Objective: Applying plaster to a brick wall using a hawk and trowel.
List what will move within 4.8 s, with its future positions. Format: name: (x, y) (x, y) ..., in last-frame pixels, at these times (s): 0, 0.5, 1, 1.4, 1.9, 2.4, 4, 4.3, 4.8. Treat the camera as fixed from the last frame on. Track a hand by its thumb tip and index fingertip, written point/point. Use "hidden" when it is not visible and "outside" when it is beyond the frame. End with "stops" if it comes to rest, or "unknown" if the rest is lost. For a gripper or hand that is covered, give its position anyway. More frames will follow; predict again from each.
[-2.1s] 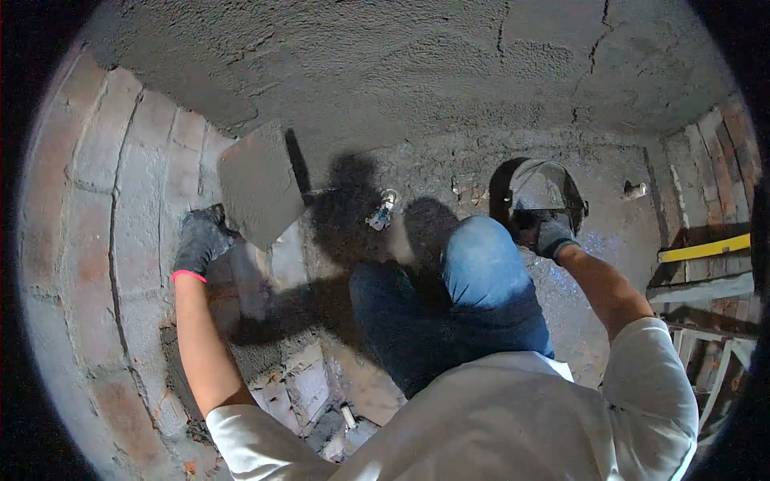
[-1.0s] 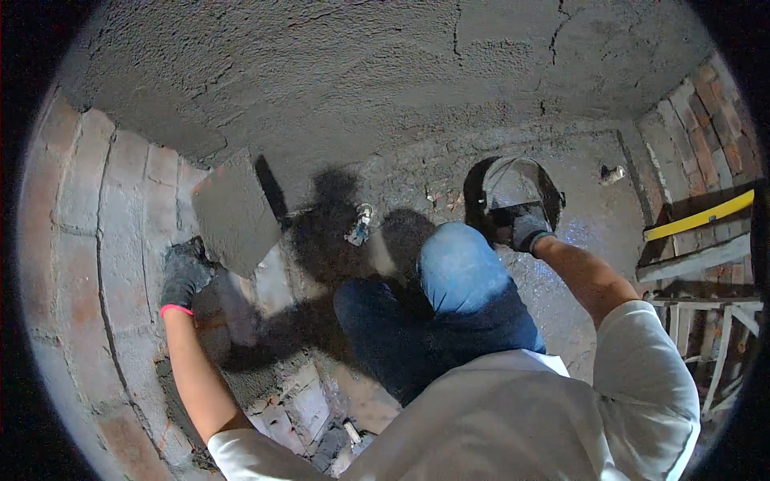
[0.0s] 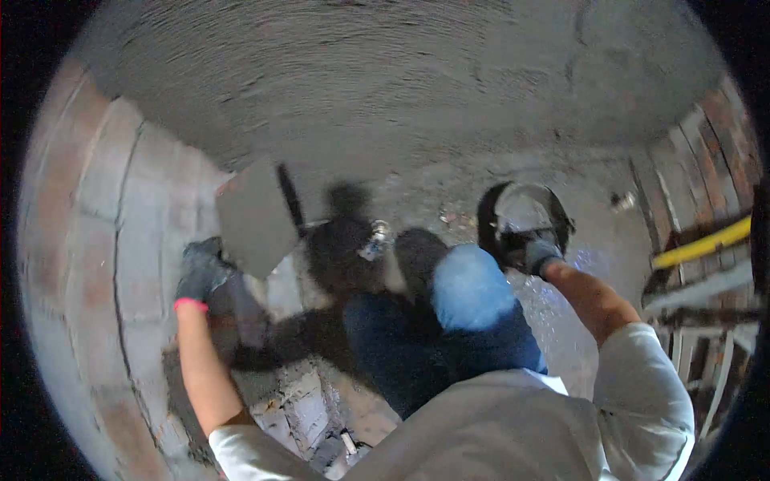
square plastering hawk: (257, 219) (391, 222) (430, 235) (459, 257) (479, 258) (500, 272) (491, 252) (420, 198) (301, 180)
long steel plastering trowel: (526, 238) (531, 238) (524, 222) (540, 230) (570, 202) (555, 188) (518, 217) (508, 155) (418, 197)
left hand: (234, 265)/(227, 248) (384, 273)/(378, 266) (419, 280)/(417, 276) (435, 288)/(434, 273) (446, 300)/(446, 286) (455, 299)/(455, 288) (464, 265)/(465, 256) (426, 250)/(428, 249) (322, 233)/(329, 237)
right hand: (516, 258)/(517, 244) (531, 260)/(531, 243) (527, 241)/(518, 229) (524, 247)/(514, 234) (545, 211)/(548, 203) (531, 192)/(536, 193) (522, 233)/(505, 224) (503, 205)/(509, 193) (424, 213)/(414, 193)

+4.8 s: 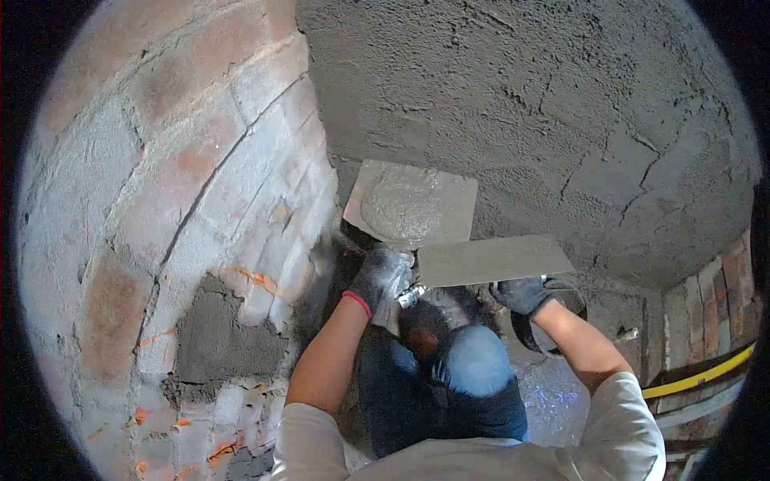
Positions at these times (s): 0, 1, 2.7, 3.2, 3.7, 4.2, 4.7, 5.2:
square plastering hawk: (410, 206) (396, 203) (405, 219) (389, 204) (372, 200) (364, 259) (375, 271) (403, 260)
long steel plastering trowel: (494, 261) (457, 104) (475, 108) (423, 238) (457, 221) (413, 203) (381, 170) (395, 139)
left hand: (404, 255)/(409, 261) (384, 254)/(384, 248) (410, 264)/(409, 274) (401, 256)/(401, 260) (388, 256)/(390, 264) (377, 313)/(375, 308) (388, 320)/(382, 323) (406, 313)/(407, 317)
right hand: (494, 275)/(493, 257) (459, 142)/(462, 146) (468, 147)/(481, 146) (434, 274)/(439, 258) (450, 245)/(452, 228) (410, 214)/(408, 203) (386, 198)/(390, 197) (386, 166)/(393, 172)

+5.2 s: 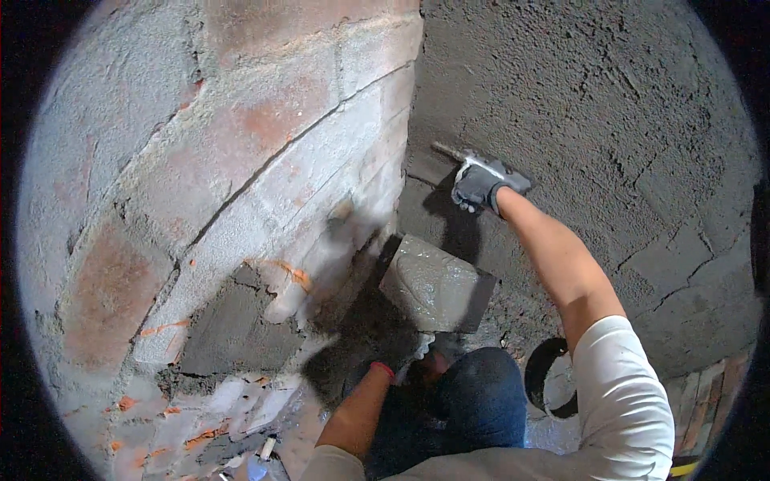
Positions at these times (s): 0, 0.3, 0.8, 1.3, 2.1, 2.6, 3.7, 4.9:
square plastering hawk: (437, 285) (422, 285) (423, 300) (425, 281) (432, 270) (452, 255) (415, 300) (456, 259)
long steel plastering trowel: (474, 161) (485, 108) (452, 200) (490, 189) (534, 148) (477, 229) (435, 239) (483, 236)
left hand: (425, 340)/(424, 343) (420, 333)/(419, 338) (412, 349)/(410, 344) (411, 327)/(422, 336) (432, 325)/(428, 329) (457, 313)/(456, 312) (417, 350)/(415, 342) (456, 320)/(450, 313)
right hand: (456, 186)/(461, 196) (475, 154)/(477, 160) (442, 225)/(446, 223) (489, 231)/(491, 227) (527, 185)/(530, 190) (475, 289)/(488, 269) (433, 253)/(438, 248) (482, 313)/(490, 297)

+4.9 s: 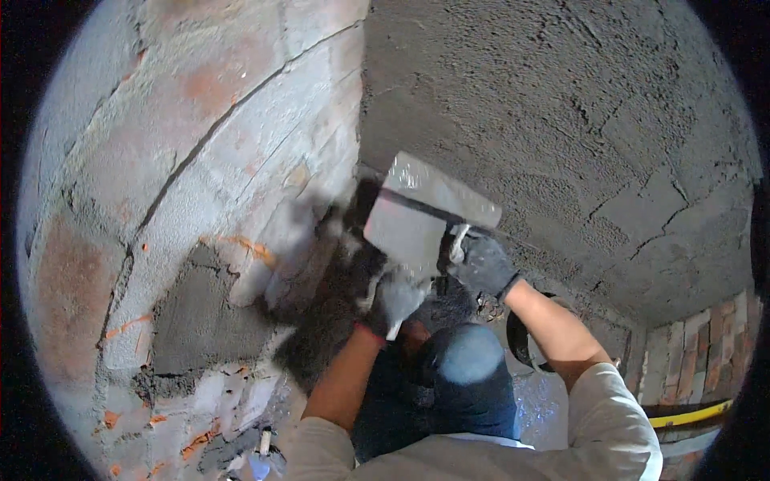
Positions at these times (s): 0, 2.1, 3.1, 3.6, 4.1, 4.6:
square plastering hawk: (417, 220) (411, 261) (396, 262) (391, 253) (417, 245) (369, 279)
long steel plastering trowel: (443, 192) (436, 254) (438, 148) (436, 245) (463, 261) (400, 218)
left hand: (425, 282)/(418, 276) (420, 308)/(419, 312) (408, 302)/(405, 296) (407, 297)/(409, 298) (418, 311)/(411, 310) (389, 324)/(388, 313)
right hand: (450, 271)/(457, 253) (431, 290)/(437, 280) (421, 188)/(428, 185) (432, 283)/(434, 268) (464, 273)/(466, 261) (400, 238)/(404, 234)

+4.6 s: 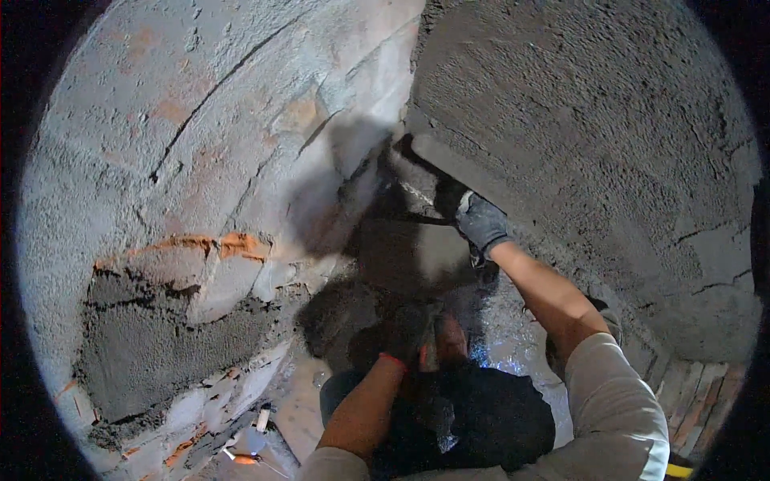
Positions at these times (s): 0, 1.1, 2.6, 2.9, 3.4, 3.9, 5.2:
square plastering hawk: (416, 255) (406, 255) (428, 230) (427, 229) (458, 221) (448, 217) (454, 241)
long steel plastering trowel: (467, 183) (511, 211) (494, 210) (480, 232) (478, 233) (506, 223) (536, 174)
left hand: (431, 316)/(433, 301) (429, 315)/(428, 297) (416, 287)/(416, 279) (410, 287)/(404, 268) (445, 280)/(437, 265) (436, 289)/(428, 270) (425, 289)/(422, 283)
right hand: (464, 209)/(469, 205) (493, 248)/(502, 241) (479, 244)/(479, 233) (465, 279)/(471, 266) (471, 281)/(477, 269) (498, 272)/(501, 256) (527, 216)/(529, 214)

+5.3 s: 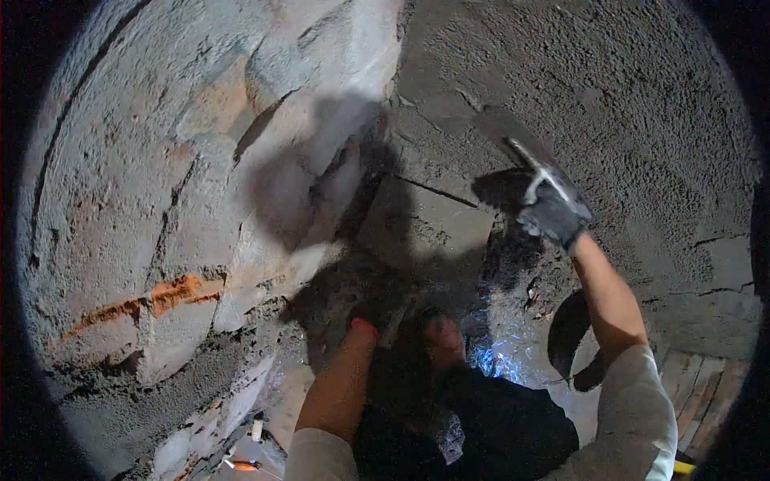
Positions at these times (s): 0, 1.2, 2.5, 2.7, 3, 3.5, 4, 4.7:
square plastering hawk: (425, 232) (590, 230) (573, 229) (557, 212) (482, 198) (507, 211) (576, 234) (523, 325)
long steel plastering trowel: (535, 165) (638, 291) hidden hidden hidden hidden hidden (634, 392)
left hand: (410, 289)/(408, 275) (519, 300)/(514, 290) (551, 309)/(546, 310) (536, 285)/(531, 294) (475, 267)/(479, 278) (483, 267)/(491, 277) (550, 306)/(547, 313) (486, 343)/(484, 335)
right hand: (528, 216)/(531, 212) (615, 331)/(623, 306) unknown

